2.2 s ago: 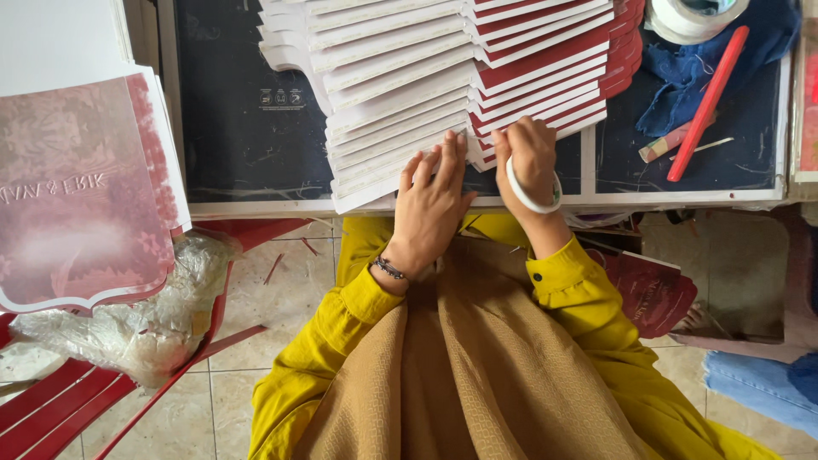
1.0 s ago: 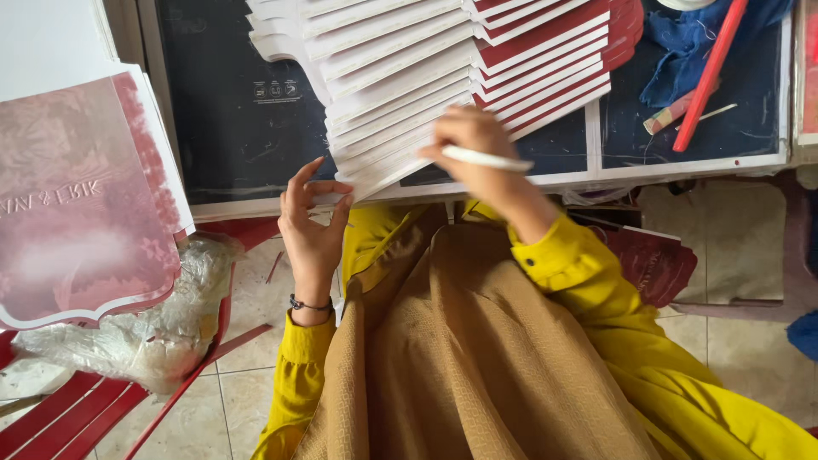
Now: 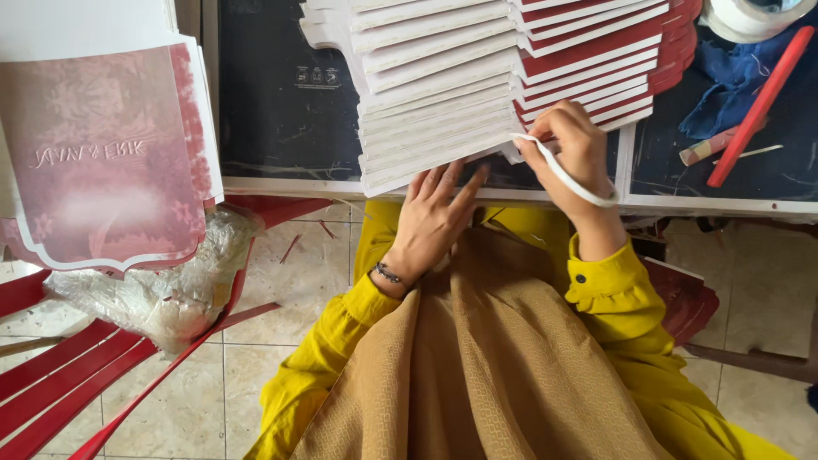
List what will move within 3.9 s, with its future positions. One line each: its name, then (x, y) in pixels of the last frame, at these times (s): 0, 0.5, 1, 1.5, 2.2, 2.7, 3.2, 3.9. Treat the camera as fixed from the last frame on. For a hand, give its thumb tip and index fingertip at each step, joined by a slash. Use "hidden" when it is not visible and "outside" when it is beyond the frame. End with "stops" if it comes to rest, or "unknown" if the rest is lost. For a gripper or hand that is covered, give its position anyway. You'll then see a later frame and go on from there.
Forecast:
thin white tape roll: (574, 176) (576, 171) (594, 172) (580, 173) stops
left hand: (475, 202)/(489, 172) (501, 179)/(495, 128) (499, 180)/(498, 127) (371, 149)/(365, 119) (361, 153)/(353, 126) stops
right hand: (515, 138)/(534, 140) (522, 118)/(520, 121) (573, 113)/(565, 136) (553, 111)/(559, 136) (546, 114)/(554, 138) (509, 154)/(495, 170) (542, 118)/(550, 143) (542, 117)/(552, 141)

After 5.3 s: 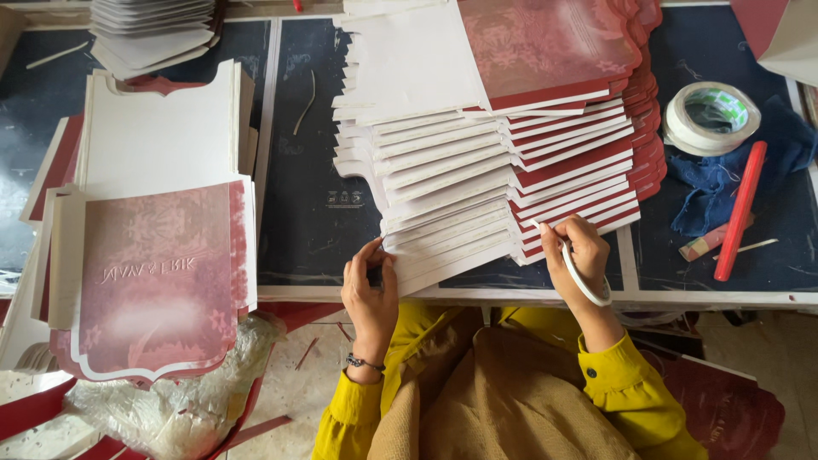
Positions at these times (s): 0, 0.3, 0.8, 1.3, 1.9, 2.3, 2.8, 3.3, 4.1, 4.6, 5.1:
thin white tape roll: (585, 275) (583, 276) (585, 273) (585, 272) (584, 271) (586, 271) (601, 266) (551, 269) (469, 283) (461, 291) (550, 254)
left hand: (385, 263)/(380, 242) (385, 262)/(380, 242) (385, 259)/(381, 242) (384, 258)/(381, 240) (384, 257)/(381, 240) (384, 256)/(381, 239) (384, 255)/(380, 238) (411, 287)/(370, 256) (378, 278)/(368, 249) (389, 280)/(365, 247) (392, 284)/(370, 249)
right hand: (542, 226)/(555, 245) (542, 226)/(553, 245) (544, 225)/(559, 244) (544, 223)/(559, 244) (544, 223)/(558, 243) (545, 223)/(559, 243) (560, 220)/(557, 232) (481, 240)/(488, 259) (401, 271)/(417, 288) (400, 274)/(413, 277) (487, 245)/(501, 250)

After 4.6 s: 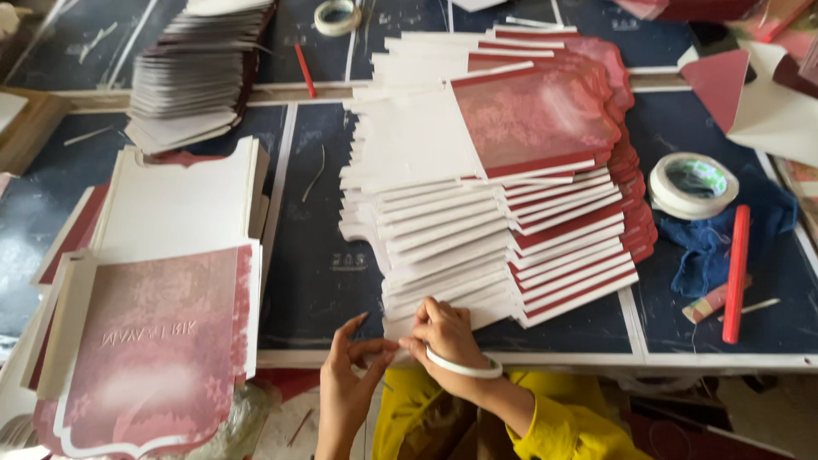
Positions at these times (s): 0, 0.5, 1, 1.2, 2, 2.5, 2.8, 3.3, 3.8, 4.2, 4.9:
thin white tape roll: (464, 364) (552, 325) (567, 336) (567, 339) (585, 335) (572, 322) (581, 316) (591, 331) (472, 344) (464, 349) (569, 311)
left hand: (391, 353)/(367, 318) (393, 357)/(372, 321) (399, 360)/(377, 338) (452, 368)/(439, 334) (484, 371)/(497, 342) (490, 373)/(497, 327) (518, 326)/(495, 280) (518, 339)/(497, 279) (372, 344)/(371, 312) (390, 345)/(375, 309) (413, 344)/(404, 317)
right hand: (401, 346)/(415, 349) (488, 316)/(502, 322) (499, 313)/(531, 315) (496, 315)/(530, 314) (523, 310)/(529, 299) (526, 282)/(519, 282) (521, 280)/(516, 270) (545, 274)/(543, 288) (404, 330)/(421, 350) (402, 328)/(421, 338) (499, 294)/(530, 293)

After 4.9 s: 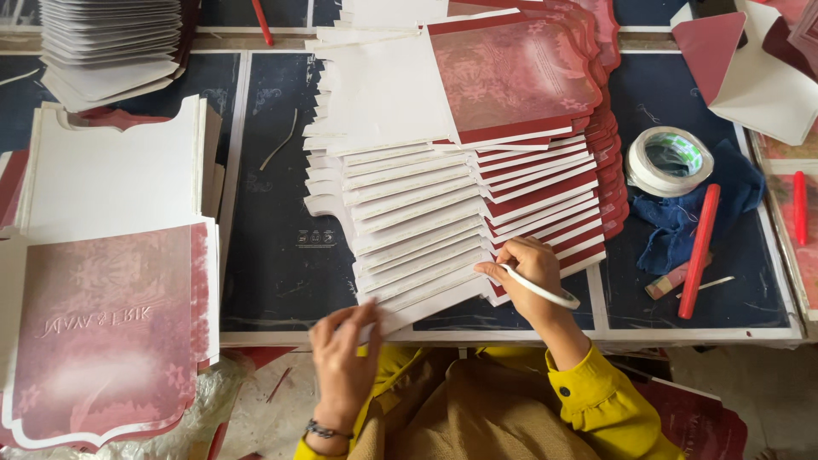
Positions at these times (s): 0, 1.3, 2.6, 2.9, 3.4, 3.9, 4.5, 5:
thin white tape roll: (542, 289) (553, 292) (563, 300) (567, 302) (489, 317) (448, 323) (531, 288) (548, 292)
left hand: (386, 322)/(377, 297) (469, 345)/(477, 313) (469, 305)/(463, 266) (349, 309)/(323, 278) (347, 321)/(330, 294) (357, 329)/(341, 296) (370, 324)/(357, 296) (407, 330)/(403, 318)
right hand: (474, 270)/(504, 270) (490, 283)/(509, 267) (510, 255)/(519, 272) (504, 255)/(503, 279) (420, 300)/(431, 322) (381, 310)/(405, 329) (469, 280)/(483, 282) (481, 271)/(509, 271)

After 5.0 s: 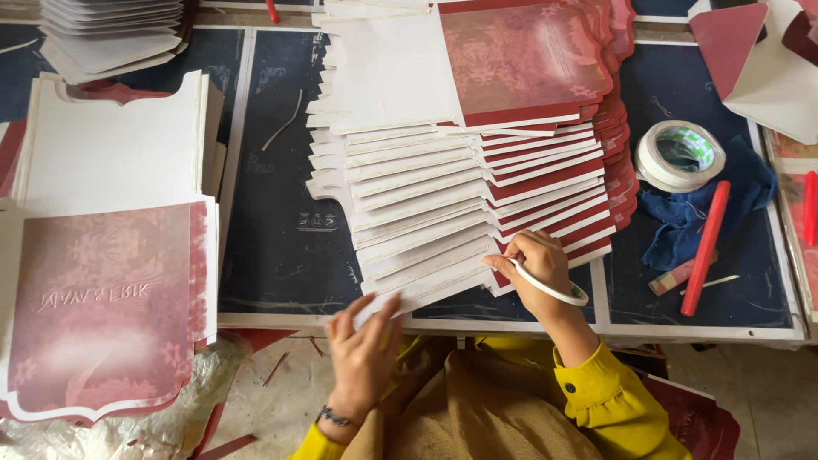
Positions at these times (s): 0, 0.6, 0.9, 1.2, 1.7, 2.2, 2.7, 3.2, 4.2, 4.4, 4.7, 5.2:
thin white tape roll: (550, 284) (569, 298) (565, 289) (561, 309) (555, 287) (559, 299) (505, 315) (451, 316) (550, 290) (557, 292) (549, 295) (545, 313)
left hand: (406, 318)/(402, 305) (481, 331)/(493, 305) (483, 334)/(491, 316) (479, 332)/(491, 310) (488, 328)/(495, 287) (504, 304)/(485, 251) (383, 300)/(387, 282) (362, 320)/(346, 275) (472, 326)/(471, 278) (460, 299)/(474, 263) (437, 288)/(446, 259) (485, 312)/(477, 266)
right hand: (483, 261)/(511, 262) (515, 272)/(517, 260) (501, 283)/(505, 261) (527, 269)/(518, 265) (506, 258)/(501, 248) (513, 247)/(523, 255) (431, 300)/(437, 317) (385, 297)/(408, 313) (480, 263)/(517, 263) (491, 269)/(513, 262) (493, 261)/(503, 262) (504, 263)/(512, 275)

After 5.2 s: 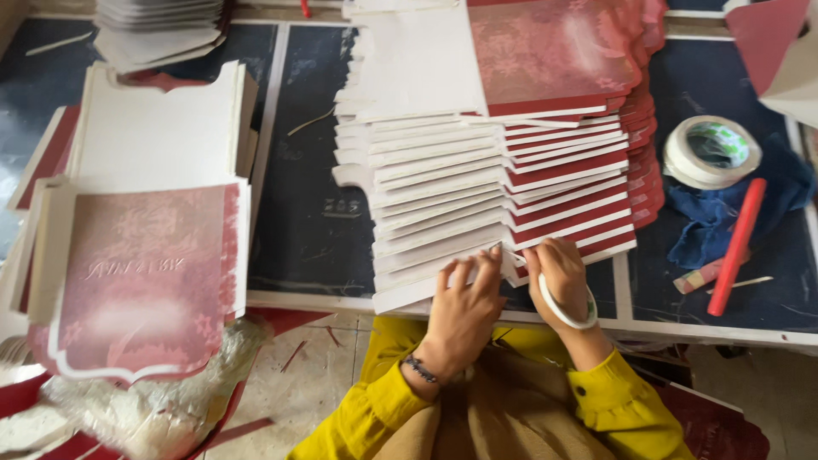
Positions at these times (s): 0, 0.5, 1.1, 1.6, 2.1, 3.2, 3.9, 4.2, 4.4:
thin white tape roll: (566, 303) (486, 310) (472, 312) (564, 280) (582, 305) (570, 296) (459, 316) (578, 266) (568, 272)
left hand: (505, 300)/(499, 252) (372, 305)/(367, 269) (383, 308)/(362, 268) (398, 310)/(390, 292) (487, 327)/(498, 295) (465, 294)/(469, 251) (380, 311)/(360, 270) (383, 306)/(368, 281) (392, 308)/(375, 290)
right hand: (526, 252)/(533, 264) (424, 292)/(433, 316) (418, 293)/(440, 297) (496, 265)/(524, 267) (528, 278)/(531, 268) (504, 262)/(507, 282) (409, 296)/(429, 302) (510, 261)/(527, 269) (497, 263)/(528, 267)

